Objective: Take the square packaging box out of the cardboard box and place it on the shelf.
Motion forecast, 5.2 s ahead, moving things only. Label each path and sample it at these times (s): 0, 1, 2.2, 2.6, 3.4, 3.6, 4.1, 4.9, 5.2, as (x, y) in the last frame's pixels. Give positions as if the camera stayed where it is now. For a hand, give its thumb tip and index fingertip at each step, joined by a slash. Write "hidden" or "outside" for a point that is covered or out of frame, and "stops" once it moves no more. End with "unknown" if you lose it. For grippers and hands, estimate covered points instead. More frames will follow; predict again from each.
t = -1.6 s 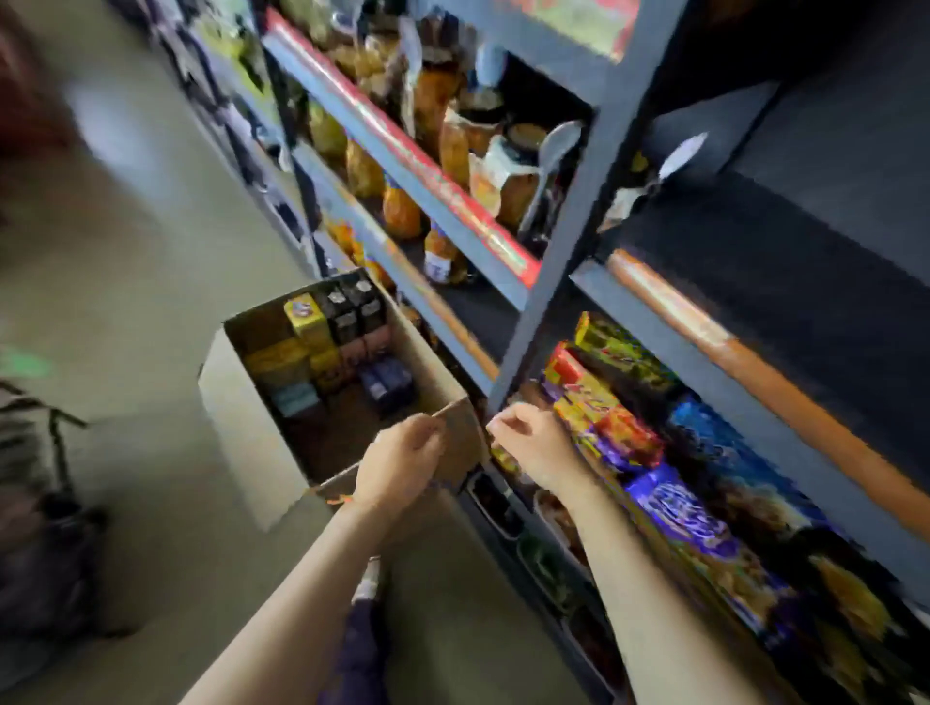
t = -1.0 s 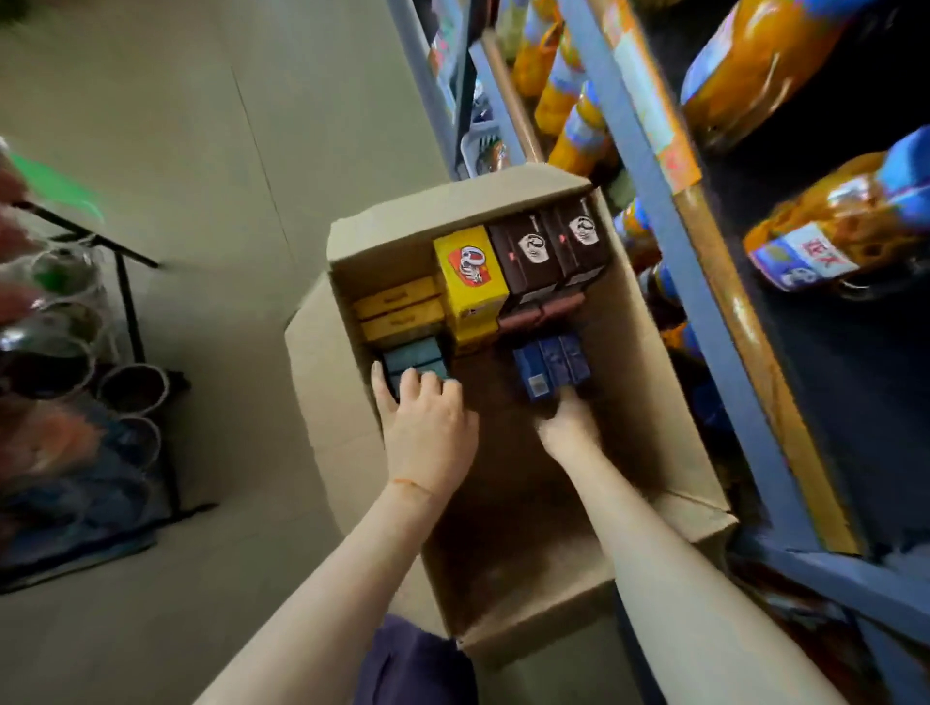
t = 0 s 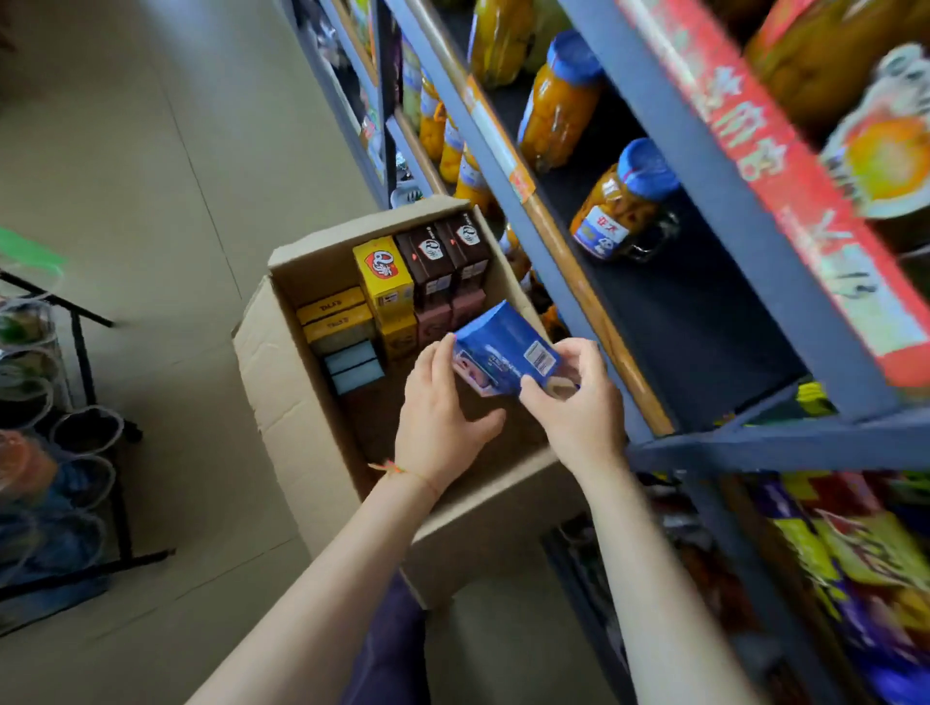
tan Oreo wafer roll box: (473, 355) (473, 355) (473, 355) (473, 355) (473, 355) (473, 355) (473, 355) (458, 355) (479, 373)

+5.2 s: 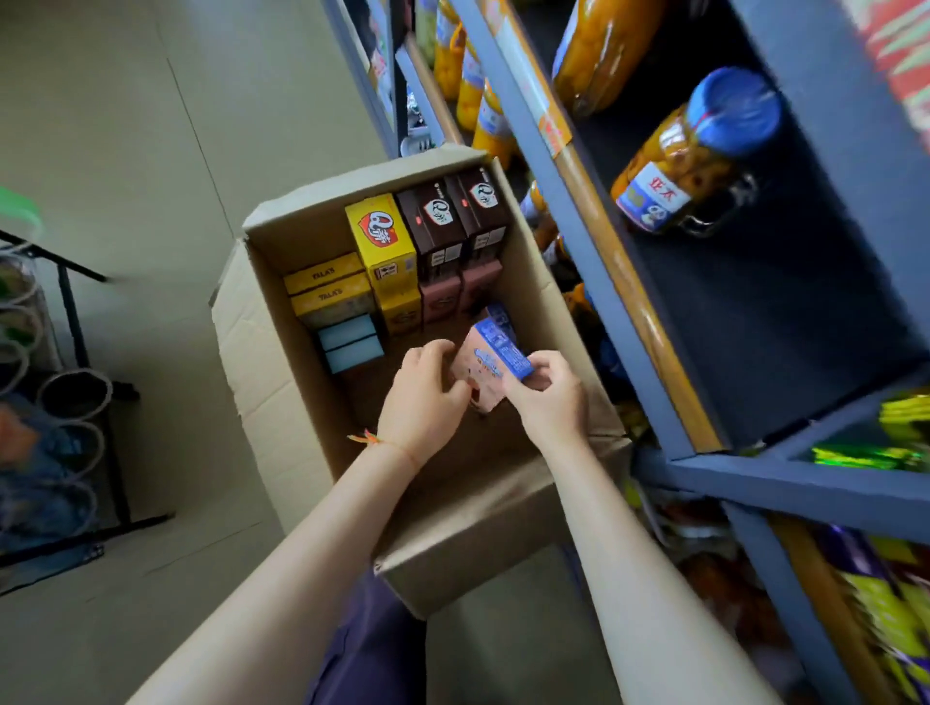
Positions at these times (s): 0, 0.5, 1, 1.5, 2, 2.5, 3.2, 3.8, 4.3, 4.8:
tan Oreo wafer roll box: (490, 363) outside hidden hidden hidden hidden hidden hidden hidden hidden

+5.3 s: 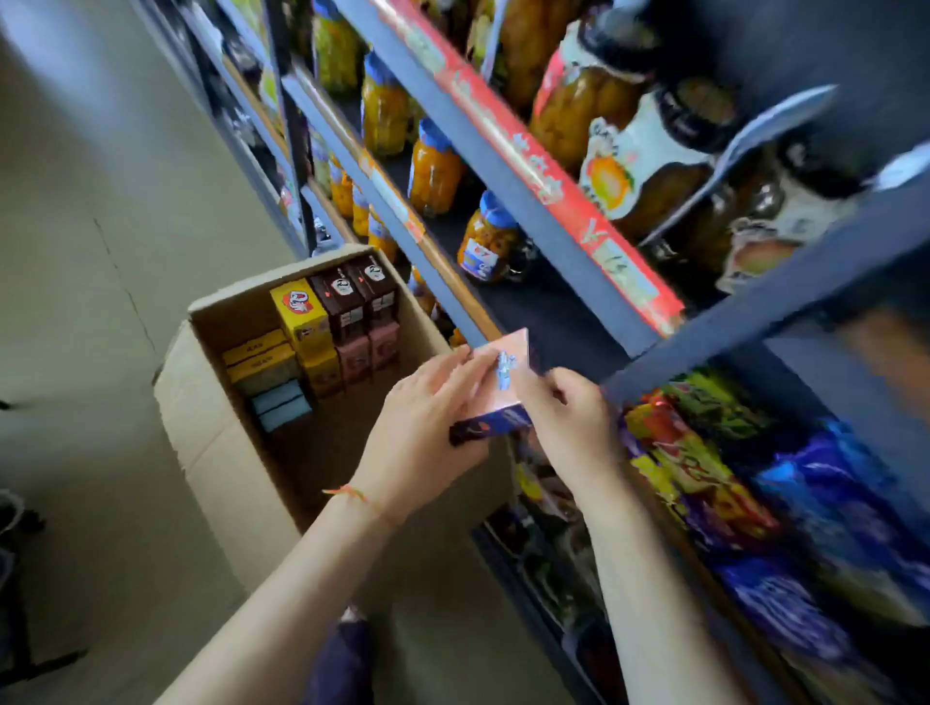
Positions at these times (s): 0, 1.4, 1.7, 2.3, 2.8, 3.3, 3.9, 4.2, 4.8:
light blue and pink cartoon box: (285, 414) (285, 414) (285, 414) (285, 414) (285, 414) (285, 414) (285, 414) (280, 416) (333, 403)

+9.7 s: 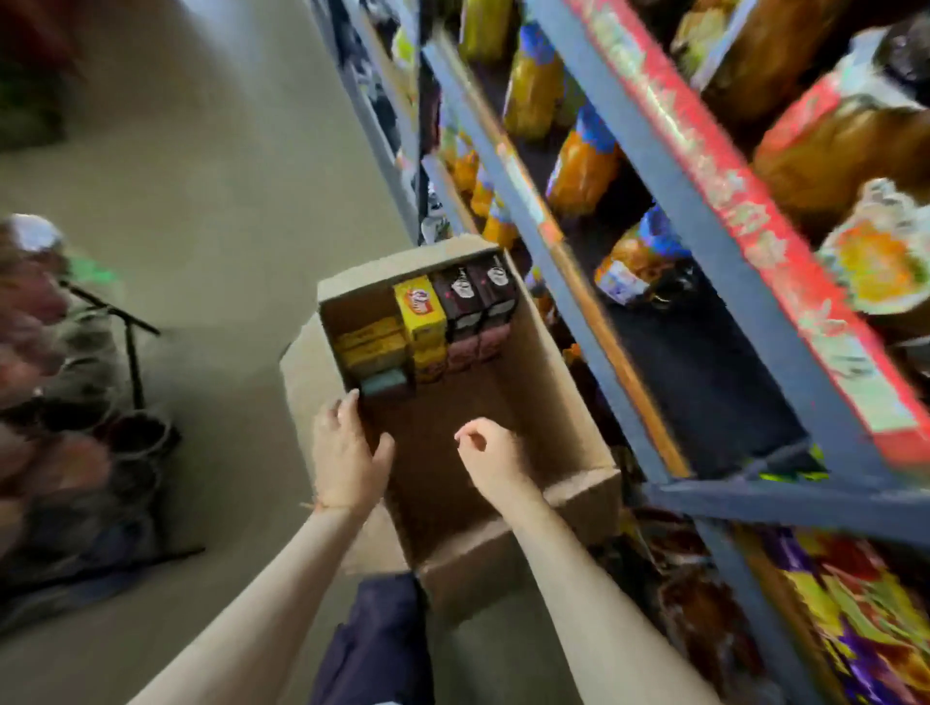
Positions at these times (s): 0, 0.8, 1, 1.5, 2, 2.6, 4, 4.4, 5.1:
light blue and pink cartoon box: (384, 384) (383, 397) (414, 414) outside hidden hidden hidden hidden hidden
left hand: (383, 437)/(353, 398) (365, 407)/(323, 372) (399, 426)/(366, 383) outside unknown
right hand: (466, 443)/(452, 444) (391, 406)/(400, 388) (422, 414)/(434, 412) outside unknown

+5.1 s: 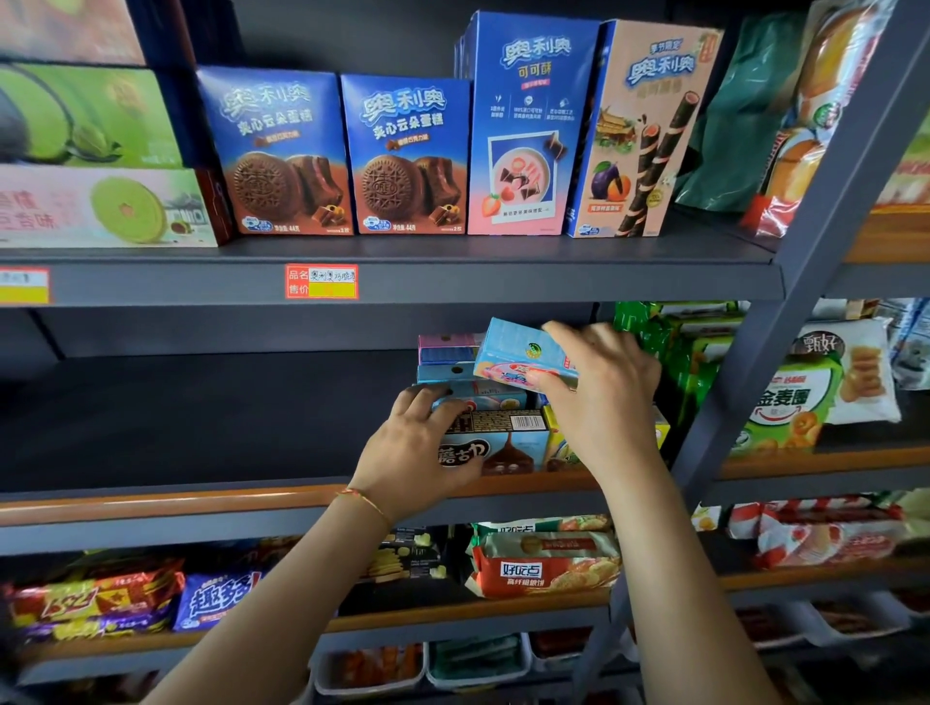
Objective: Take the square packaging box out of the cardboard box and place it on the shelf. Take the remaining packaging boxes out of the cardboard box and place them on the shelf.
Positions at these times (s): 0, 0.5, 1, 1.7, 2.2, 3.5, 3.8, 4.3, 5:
light blue and pink cartoon box: (529, 358) (534, 359) (457, 380) (481, 399) stops
yellow Q cake box: outside outside outside outside outside outside outside (54, 533) (369, 417)
left hand: (484, 451)/(465, 399) (493, 436)/(485, 384) (466, 442)/(401, 355) (255, 472)/(265, 457) outside outside outside (21, 531)/(40, 494) (348, 438)/(349, 383)
right hand: (541, 371)/(554, 326) (547, 370)/(557, 324) (460, 370)/(454, 320) (306, 438)/(294, 445) outside outside outside (78, 452)/(88, 456) (411, 435)/(452, 407)

